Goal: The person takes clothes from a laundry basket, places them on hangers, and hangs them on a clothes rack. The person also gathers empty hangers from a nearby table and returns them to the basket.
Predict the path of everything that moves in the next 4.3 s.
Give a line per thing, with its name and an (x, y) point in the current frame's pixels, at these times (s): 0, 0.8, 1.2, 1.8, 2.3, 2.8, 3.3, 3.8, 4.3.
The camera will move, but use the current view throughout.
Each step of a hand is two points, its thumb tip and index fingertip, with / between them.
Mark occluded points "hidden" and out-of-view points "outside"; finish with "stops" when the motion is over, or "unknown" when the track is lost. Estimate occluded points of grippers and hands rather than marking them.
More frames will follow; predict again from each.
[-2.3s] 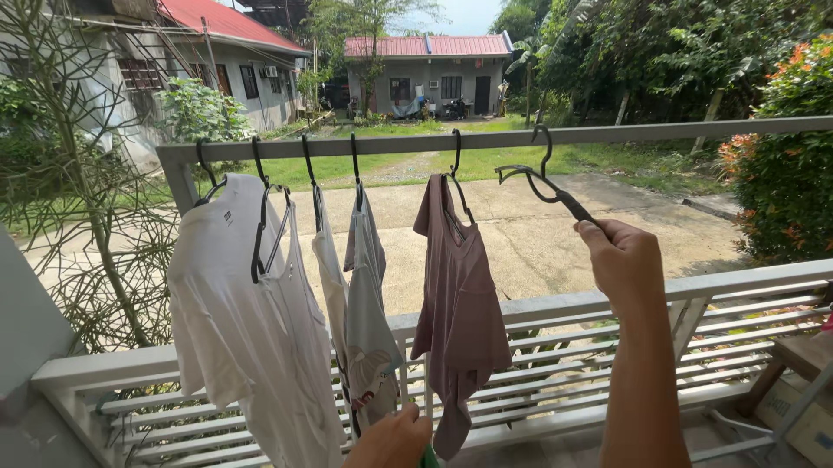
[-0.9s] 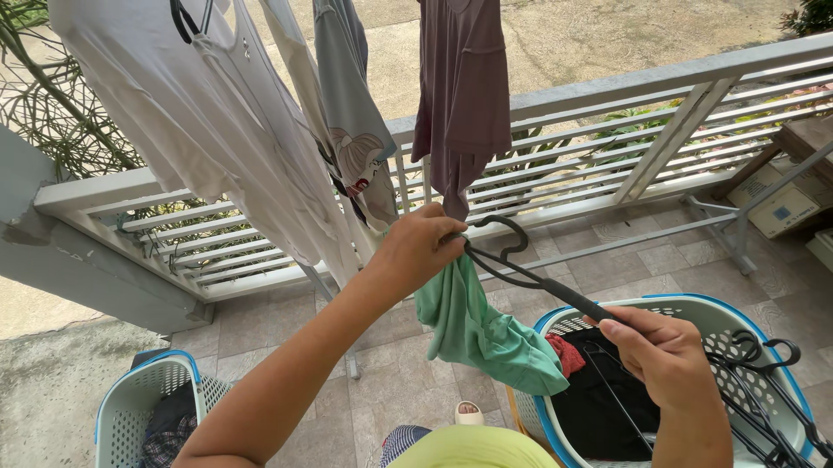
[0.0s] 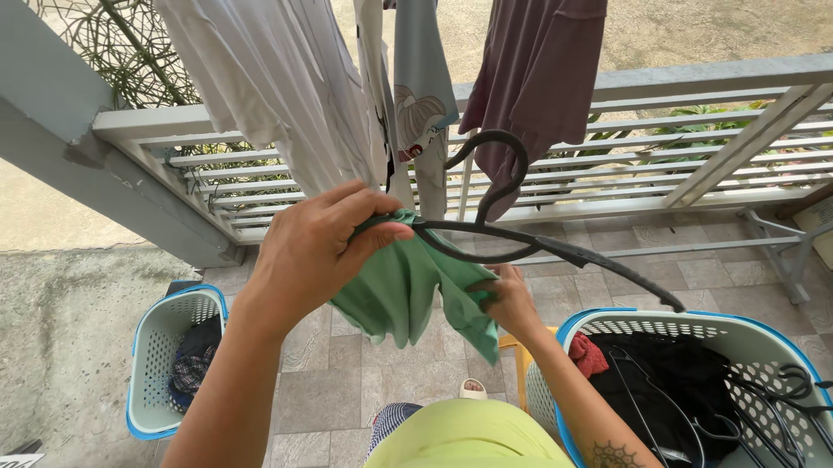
black plastic hanger: (479, 231) (404, 258) (468, 229) (499, 224) (552, 164) outside outside outside outside
green t-shirt: (410, 286) (412, 306) (436, 285) (490, 280) (546, 282) (538, 103) outside (497, 145) (497, 145)
mauve t-shirt on a hanger: (536, 85) (536, 85) (536, 85) (536, 85) (536, 85) (536, 85) (536, 85) (536, 85) (532, 40)
left hand: (402, 235)/(387, 209) (358, 274)/(347, 258) (318, 263)/(313, 248) (420, 244)/(407, 241) (455, 170)/(451, 159) (481, 160)/(474, 124) (481, 159)/(471, 130) (470, 183)/(465, 158) (484, 199)/(480, 177)
right hand: (483, 303)/(470, 286) (462, 269)/(460, 239) (518, 242)/(517, 223) (564, 240)/(564, 208) (710, 235)/(717, 197) outside outside outside outside

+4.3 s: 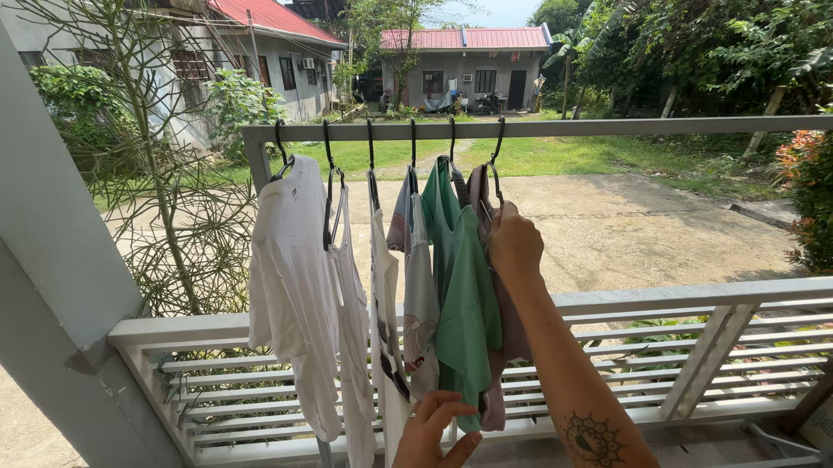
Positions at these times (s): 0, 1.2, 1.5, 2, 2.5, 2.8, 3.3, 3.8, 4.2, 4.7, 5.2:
mauve t-shirt on a hanger: (497, 299) (514, 371) stops
left hand: (477, 436)/(471, 412) outside outside outside outside outside outside outside outside outside outside/(618, 449)
right hand: (496, 211)/(501, 216) outside outside outside outside outside outside unknown

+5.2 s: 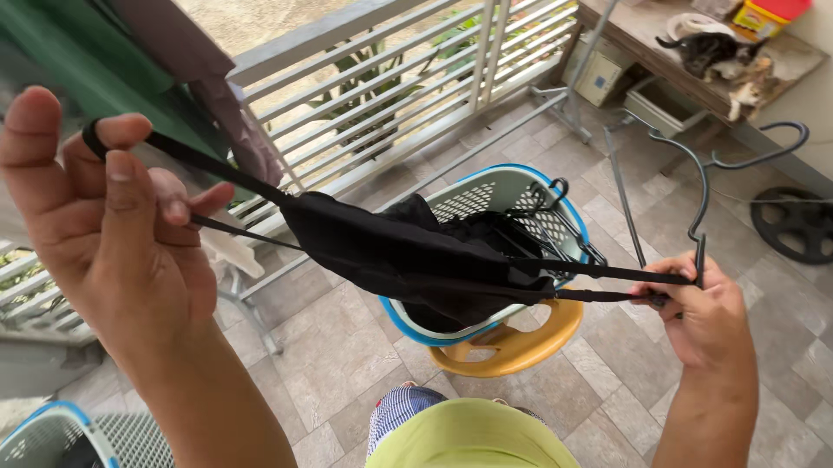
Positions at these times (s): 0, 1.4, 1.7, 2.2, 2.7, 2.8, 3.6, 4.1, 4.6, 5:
black plastic hanger: (690, 169) (309, 289) (336, 281) (336, 283) (323, 311) (316, 315) (309, 311) (260, 326) (269, 321) (284, 313)
black camisole with thin straps: (404, 257) (334, 374) (348, 367) (345, 364) (342, 377) (344, 377) (344, 378) (313, 372) (321, 365) (313, 367)
left hand: (140, 163)/(87, 121) (190, 388)/(179, 370) (195, 371)/(209, 350) (195, 358)/(215, 343) (230, 366)/(234, 342) (254, 367)/(252, 342) (243, 364)/(251, 355) (184, 396)/(190, 384) (211, 376)/(215, 367) (224, 361)/(228, 353)
right hand: (657, 283)/(684, 278) (397, 285)/(422, 296) (422, 284)/(445, 296) (425, 284)/(444, 300) (405, 309)/(425, 320) (400, 308)/(420, 320) (405, 230)/(371, 270) (402, 274)/(388, 257) (353, 276)/(332, 264) (360, 299)/(322, 280)

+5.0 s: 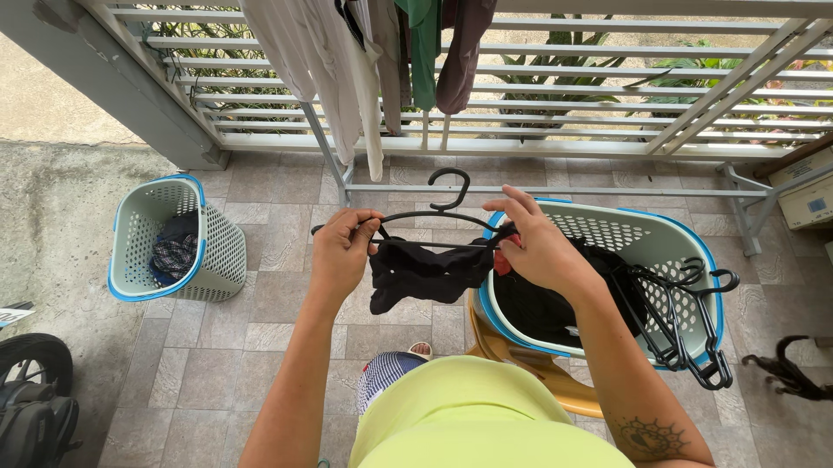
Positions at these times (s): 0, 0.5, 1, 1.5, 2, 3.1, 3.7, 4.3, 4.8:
black plastic hanger: (436, 216) (444, 215) (435, 206) (429, 207) (414, 215) (413, 216) (464, 237) (513, 235) (533, 233)
black camisole with thin straps: (427, 273) (435, 270) (425, 275) (417, 266) (432, 271) (419, 276) (418, 291) (437, 287) (452, 291)
left hand: (378, 222)/(382, 218) (386, 221)/(390, 218) (374, 217)/(378, 215) (370, 222)/(373, 217) (354, 230)/(357, 227) (352, 228)/(357, 226) (389, 239)/(386, 205) (395, 243)/(388, 200) (406, 248)/(395, 198)
right hand: (510, 246)/(489, 209) (512, 223)/(505, 189) (530, 201)/(542, 202) (483, 216)/(479, 226) (553, 206)/(537, 198) (512, 264)/(523, 210) (518, 255)/(507, 245) (564, 263)/(551, 250) (586, 262)/(575, 248)

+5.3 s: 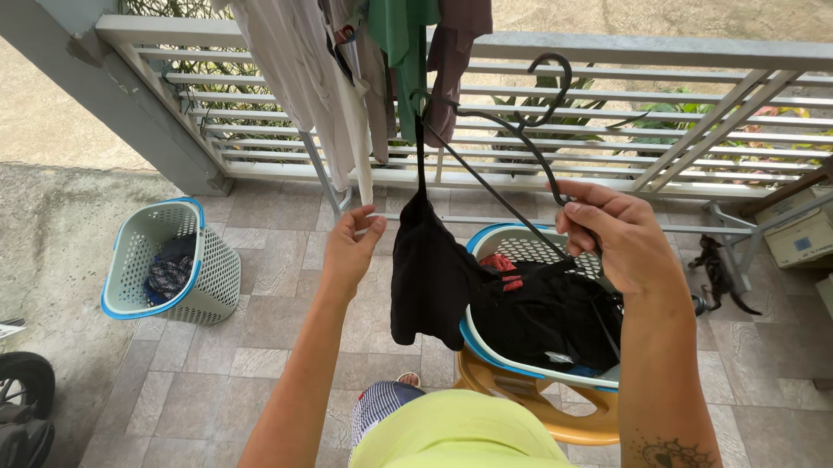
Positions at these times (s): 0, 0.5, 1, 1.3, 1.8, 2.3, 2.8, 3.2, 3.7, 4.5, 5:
black plastic hanger: (518, 137) outside outside outside hidden hidden hidden hidden hidden hidden hidden
black camisole with thin straps: (429, 276) (557, 133) (574, 4) outside (556, 57) stops
wide laundry basket with blue rim: (579, 306) (579, 306) (595, 305) (603, 304) (614, 304) (605, 303) (653, 303) (697, 290) (726, 254) (765, 254) (765, 254)
yellow plastic chair: (547, 406) (547, 406) (547, 406) (547, 406) (547, 406) (566, 427) (607, 431) (650, 415) (667, 391) (678, 375) (725, 338)
small black garment: hidden hidden hidden hidden (580, 314) (580, 314) (580, 314) (580, 314) (580, 314) (666, 273) (808, 201)
left hand: (387, 220)/(377, 207) (523, 208)/(512, 193) (548, 100)/(542, 88) (531, 118)/(525, 110) (519, 278)/(501, 260) (505, 279)/(491, 271) (538, 293)/(529, 276) (580, 279)/(570, 264) (610, 251)/(597, 233) (699, 278)/(689, 274) outside
right hand: (570, 204)/(554, 188) outside outside outside (653, 202)/(686, 190) (637, 430)/(691, 462) (668, 425)/(666, 425) (710, 407)/(710, 411) (726, 383)/(727, 389) (738, 371)/(735, 391) (814, 230)/(825, 204)

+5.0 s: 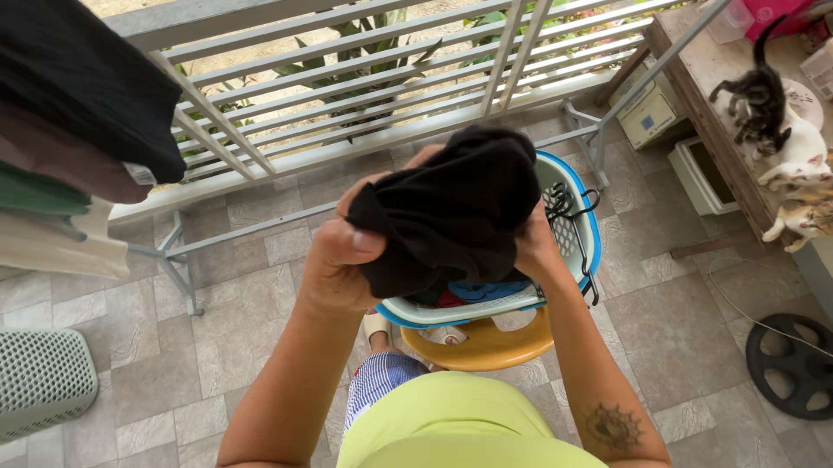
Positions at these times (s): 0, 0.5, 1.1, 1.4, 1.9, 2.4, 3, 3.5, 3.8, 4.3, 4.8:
small black garment: (449, 214) (256, 244) (259, 268) (257, 254) (270, 232) (285, 218) (225, 235) (247, 249) (251, 236) (250, 199) (265, 230)
left hand: (358, 245)/(407, 179) (81, 243)/(30, 210) (240, 285)/(227, 259) (197, 262)/(195, 237) (162, 211)/(173, 203) (183, 166)/(196, 166) (214, 152)/(220, 160) (227, 186)/(228, 183) (214, 204)/(201, 184) (198, 179)/(225, 187) (152, 168)/(161, 166)
right hand: (492, 226)/(504, 187) (371, 205)/(363, 184) (180, 234)/(197, 242) (262, 241)/(260, 216) (349, 154)/(355, 163) (360, 210)/(374, 209) (227, 238)/(232, 220) (232, 247)/(238, 239) (283, 171)/(279, 181) (234, 184)/(197, 108) (318, 259)/(318, 254)

